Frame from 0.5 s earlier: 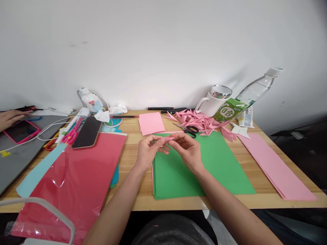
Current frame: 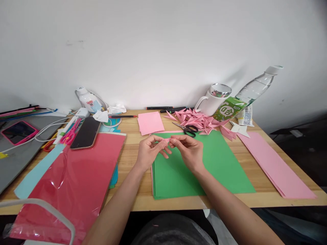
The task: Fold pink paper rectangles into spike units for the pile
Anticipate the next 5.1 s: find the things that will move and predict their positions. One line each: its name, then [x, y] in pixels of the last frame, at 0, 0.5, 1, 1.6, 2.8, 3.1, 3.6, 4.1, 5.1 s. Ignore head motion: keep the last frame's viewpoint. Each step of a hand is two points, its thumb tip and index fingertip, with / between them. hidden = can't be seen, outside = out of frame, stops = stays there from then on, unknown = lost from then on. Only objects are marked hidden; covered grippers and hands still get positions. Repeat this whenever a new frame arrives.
folded pink paper spike: [168, 141] [168, 142] [167, 144] [166, 145] [166, 144] [166, 143] [178, 131] hidden hidden
square pink paper sheet: [151, 122] [151, 122] [151, 122] [151, 122] [151, 122] [151, 122] [151, 122] [151, 122] [166, 139]
left hand: [169, 141]/[166, 144] [172, 146]/[168, 144] [170, 145]/[167, 147] [172, 145]/[167, 152] [171, 145]/[167, 151] [169, 144]/[166, 151] [149, 139]/[152, 139] [150, 140]/[153, 133] [150, 140]/[156, 133]
right hand: [171, 140]/[172, 139] [170, 143]/[172, 141] [170, 144]/[173, 144] [165, 144]/[167, 148] [168, 142]/[169, 141] [167, 141]/[167, 140] [180, 131]/[182, 133] [173, 137]/[174, 124] [169, 144]/[168, 137]

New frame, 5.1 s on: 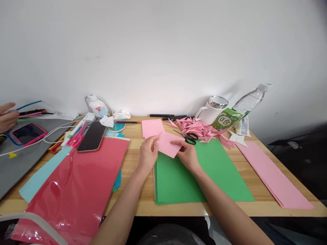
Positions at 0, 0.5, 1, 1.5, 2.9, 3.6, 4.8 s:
left hand: [154, 145]/[160, 138] [105, 132]/[94, 124] [110, 130]/[94, 117] [154, 131]/[157, 130] [163, 140]/[160, 138] [163, 139]/[161, 137] [163, 139]/[162, 137]
right hand: [172, 150]/[171, 143] [172, 149]/[169, 141] [169, 149]/[170, 139] [169, 149]/[170, 141] [174, 143]/[175, 144] [174, 142]/[175, 146] [176, 141]/[174, 141]

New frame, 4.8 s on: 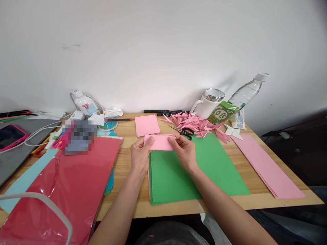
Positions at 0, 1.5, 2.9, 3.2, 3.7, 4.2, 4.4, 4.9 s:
square pink paper sheet: [160, 142] [163, 150] [170, 153] [169, 153] [170, 156] [167, 152] stops
left hand: [156, 138]/[156, 135] [156, 147]/[156, 149] [169, 156]/[169, 157] [169, 157]/[169, 155] [169, 161]/[169, 150] [166, 150]/[163, 154] [168, 151]/[163, 154] [167, 150]/[163, 150]
right hand: [170, 139]/[168, 139] [170, 143]/[170, 147] [181, 168]/[169, 158] [182, 167]/[171, 159] [178, 157]/[176, 151] [171, 153]/[175, 149] [172, 147]/[173, 149] [173, 145]/[175, 146]

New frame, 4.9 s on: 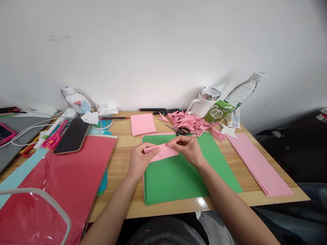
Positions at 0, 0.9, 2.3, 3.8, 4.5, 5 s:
left hand: [162, 150]/[158, 150] [156, 149]/[153, 150] [153, 147]/[152, 151] [162, 161]/[166, 152] [157, 159]/[158, 151] [161, 160]/[158, 153]
right hand: [168, 145]/[170, 146] [171, 148]/[172, 147] [172, 149]/[172, 147] [169, 156]/[165, 148] [185, 152]/[173, 149] [189, 151]/[178, 150]

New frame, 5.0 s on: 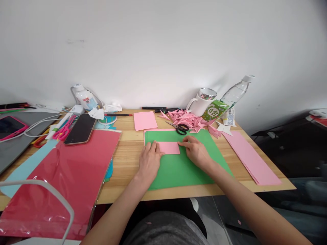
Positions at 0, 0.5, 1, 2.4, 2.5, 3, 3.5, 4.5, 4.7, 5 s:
square pink paper sheet: [167, 148] [165, 148] [166, 142] [157, 139] [157, 139] [158, 139] [164, 143] [162, 152] stops
left hand: [162, 153]/[159, 146] [163, 159]/[154, 136] [155, 142]/[147, 134] [157, 142]/[155, 136] [158, 142]/[155, 136] [155, 143]/[155, 142] [155, 147]/[163, 142] [163, 149]/[160, 145] stops
right hand: [188, 145]/[178, 144] [167, 146]/[165, 141] [168, 136]/[168, 139] [163, 141]/[159, 140] [162, 142]/[161, 142] [166, 135]/[167, 140] [173, 126]/[165, 133] [163, 143]/[161, 138] [164, 141]/[163, 138] [164, 140]/[163, 138]

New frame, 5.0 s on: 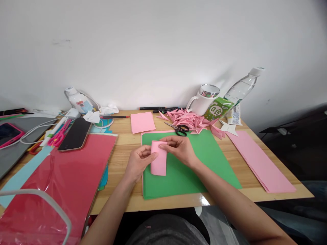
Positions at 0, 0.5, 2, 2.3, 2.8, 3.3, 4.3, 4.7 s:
square pink paper sheet: [158, 159] [159, 160] [163, 147] stops
left hand: [160, 155]/[158, 149] [163, 158]/[158, 152] [156, 154]/[163, 150] stops
right hand: [160, 146]/[159, 143] [160, 146]/[161, 144] [169, 147]/[168, 140] [168, 147]/[166, 140] [169, 144]/[165, 141] [169, 146]/[165, 140] stops

